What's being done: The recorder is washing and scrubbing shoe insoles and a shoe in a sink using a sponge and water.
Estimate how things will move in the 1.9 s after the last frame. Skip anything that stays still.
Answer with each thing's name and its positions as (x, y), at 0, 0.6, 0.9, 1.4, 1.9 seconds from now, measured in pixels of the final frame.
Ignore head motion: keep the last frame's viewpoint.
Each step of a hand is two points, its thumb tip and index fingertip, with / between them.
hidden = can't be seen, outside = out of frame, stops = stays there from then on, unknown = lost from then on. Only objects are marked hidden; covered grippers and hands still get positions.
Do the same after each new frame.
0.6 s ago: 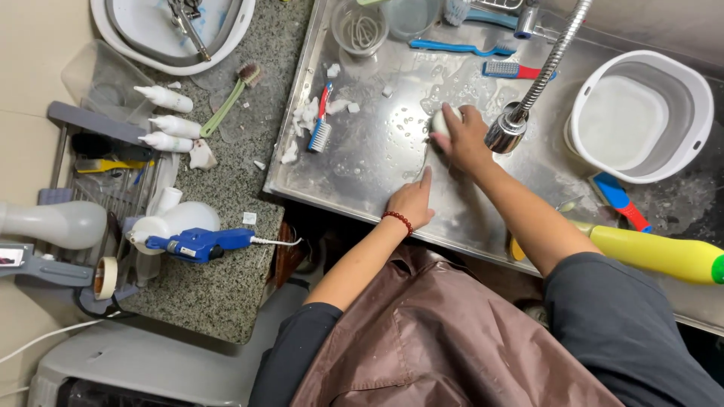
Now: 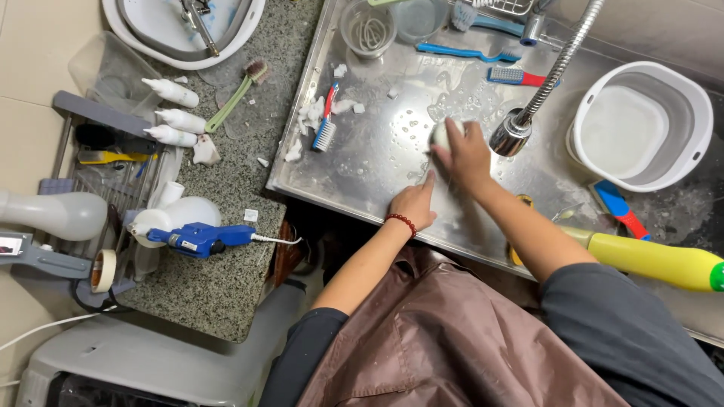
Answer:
white sponge: (442, 135) (449, 128) (442, 138) (434, 160) (456, 174)
left hand: (431, 214)/(428, 169) (434, 218)/(432, 174) (434, 218)/(431, 180) (421, 215)/(423, 181) (418, 215)/(429, 192)
right hand: (433, 148)/(447, 118) (434, 133)/(457, 109) (430, 146)/(449, 120) (429, 180)/(431, 149) (441, 192)/(448, 164)

